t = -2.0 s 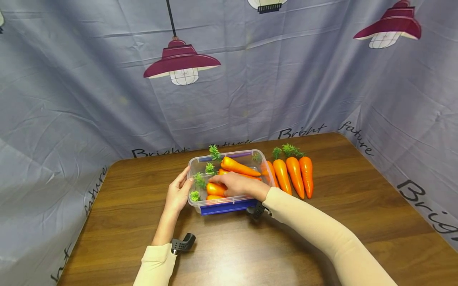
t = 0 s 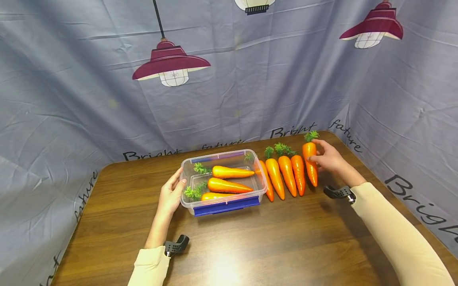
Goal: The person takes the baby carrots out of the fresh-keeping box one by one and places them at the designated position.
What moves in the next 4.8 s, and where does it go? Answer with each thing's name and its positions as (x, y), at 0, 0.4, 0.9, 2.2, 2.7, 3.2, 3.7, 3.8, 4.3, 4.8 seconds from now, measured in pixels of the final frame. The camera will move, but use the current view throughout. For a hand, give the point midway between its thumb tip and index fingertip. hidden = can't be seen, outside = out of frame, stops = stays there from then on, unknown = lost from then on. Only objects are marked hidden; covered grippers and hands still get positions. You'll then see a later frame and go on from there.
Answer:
orange toy carrot with green leaves: (311, 160) (313, 170) stops
orange toy carrot with green leaves: (227, 187) (227, 187) (227, 187) (227, 187) (227, 187) (227, 187) (219, 184) (220, 184) (219, 185) (232, 168)
right hand: (315, 150) (317, 161) (317, 160) (317, 152) (268, 151) (225, 176) (221, 185) (220, 185) (219, 184) (230, 162)

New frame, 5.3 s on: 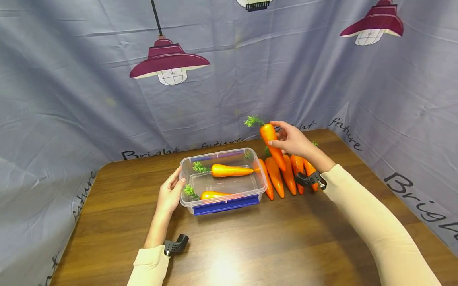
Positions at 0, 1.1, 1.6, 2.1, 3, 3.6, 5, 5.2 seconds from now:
orange toy carrot with green leaves: (273, 144) (325, 163) (324, 168) stops
yellow-orange toy carrot with green leaves: (230, 171) (230, 171) (230, 171) (230, 171) (230, 171) (230, 171) (224, 181) (225, 181)
right hand: (274, 133) (329, 152) (328, 158) (328, 157) (320, 143) (256, 146) (222, 178) (222, 179)

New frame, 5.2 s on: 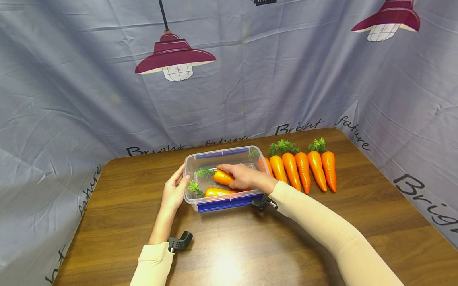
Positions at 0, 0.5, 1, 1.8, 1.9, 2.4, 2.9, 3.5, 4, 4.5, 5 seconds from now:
yellow-orange toy carrot with green leaves: (230, 180) (230, 179) (230, 169) (264, 155) (271, 155) (312, 157) (340, 161) (344, 168) stops
right hand: (227, 177) (228, 175) (230, 160) (269, 143) (276, 143) (317, 145) (344, 149) (350, 158) (351, 157) (352, 145) (288, 142)

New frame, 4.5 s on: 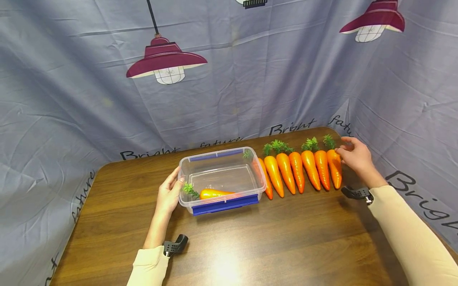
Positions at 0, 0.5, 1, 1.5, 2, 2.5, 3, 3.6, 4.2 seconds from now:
orange toy carrot with green leaves: (218, 194) (218, 194) (218, 194) (214, 193) (215, 193) (215, 192) (223, 177) (260, 143) (308, 144)
right hand: (344, 144) (280, 142) (221, 171) (211, 190) (212, 194) (213, 192) (218, 172) (262, 130) (313, 129)

